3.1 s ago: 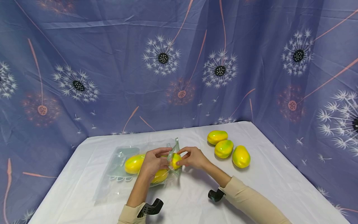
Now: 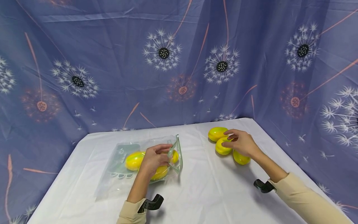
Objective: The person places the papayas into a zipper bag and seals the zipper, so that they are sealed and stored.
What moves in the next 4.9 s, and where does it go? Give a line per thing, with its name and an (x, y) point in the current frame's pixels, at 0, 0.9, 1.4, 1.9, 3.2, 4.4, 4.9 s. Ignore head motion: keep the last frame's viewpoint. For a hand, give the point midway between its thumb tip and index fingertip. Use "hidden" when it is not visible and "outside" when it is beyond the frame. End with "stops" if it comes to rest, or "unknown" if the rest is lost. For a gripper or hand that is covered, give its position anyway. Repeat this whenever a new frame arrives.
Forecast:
yellow-green papaya: (242, 156) (242, 156) (242, 154) (243, 153) (246, 148) (222, 139) (207, 145)
right hand: (224, 140) (241, 147) (241, 150) (242, 151) (246, 147) (223, 139) (208, 146)

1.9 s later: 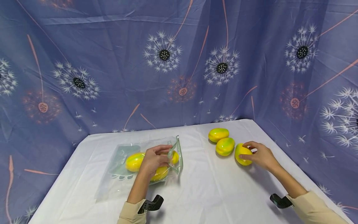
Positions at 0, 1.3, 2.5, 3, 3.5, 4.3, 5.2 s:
yellow-green papaya: (243, 154) (246, 149) (222, 140) (207, 146) (198, 150) (193, 157) (190, 159)
right hand: (243, 152) (246, 148) (223, 140) (208, 146) (199, 150) (195, 155) (192, 157)

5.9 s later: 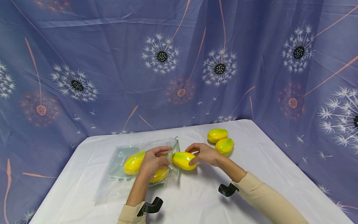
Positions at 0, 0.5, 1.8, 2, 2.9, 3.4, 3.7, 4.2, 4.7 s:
yellow-green papaya: hidden hidden (155, 153) (155, 153) (152, 155) (149, 154) (148, 153) stops
yellow-green papaya: (185, 161) (184, 162) (178, 160) (177, 160) (175, 162) (173, 162) stops
yellow-green papaya: (157, 175) (157, 175) (157, 175) (157, 175) (155, 175) (151, 176) stops
right hand: (187, 160) (186, 160) (183, 159) (182, 160) (179, 161) stops

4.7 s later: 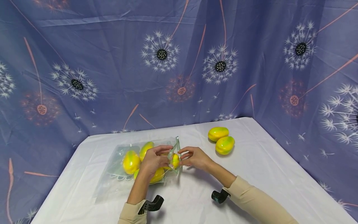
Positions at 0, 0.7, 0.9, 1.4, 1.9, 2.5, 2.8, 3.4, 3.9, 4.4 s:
right hand: (178, 159) (199, 146) (207, 142) (221, 140) (225, 142) (224, 144) (225, 145) (228, 146) stops

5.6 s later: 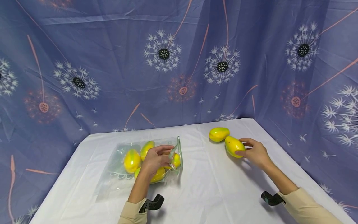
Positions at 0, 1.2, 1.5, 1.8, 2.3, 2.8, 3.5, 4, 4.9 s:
yellow-green papaya: (235, 147) (216, 139) (209, 142) (200, 147) (190, 151) (188, 153) (186, 154) stops
right hand: (239, 147) (220, 139) (212, 142) (203, 146) (194, 149) (191, 152) (188, 154) stops

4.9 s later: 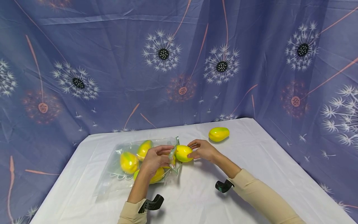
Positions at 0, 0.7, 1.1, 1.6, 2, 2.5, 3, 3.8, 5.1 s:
yellow-green papaya: (167, 162) (167, 162) (166, 162) (163, 163) (160, 163) (160, 163) (151, 161) (146, 161) (146, 161)
yellow-green papaya: (183, 154) (181, 151) (179, 150) (176, 151) (174, 151) (174, 151) (171, 151) stops
yellow-green papaya: (149, 175) (149, 175) (149, 175) (147, 176) (144, 176) (144, 177) (140, 177) stops
right hand: (188, 152) (188, 150) (185, 149) (183, 150) (183, 151) (180, 151) (178, 154) (181, 154) (214, 130)

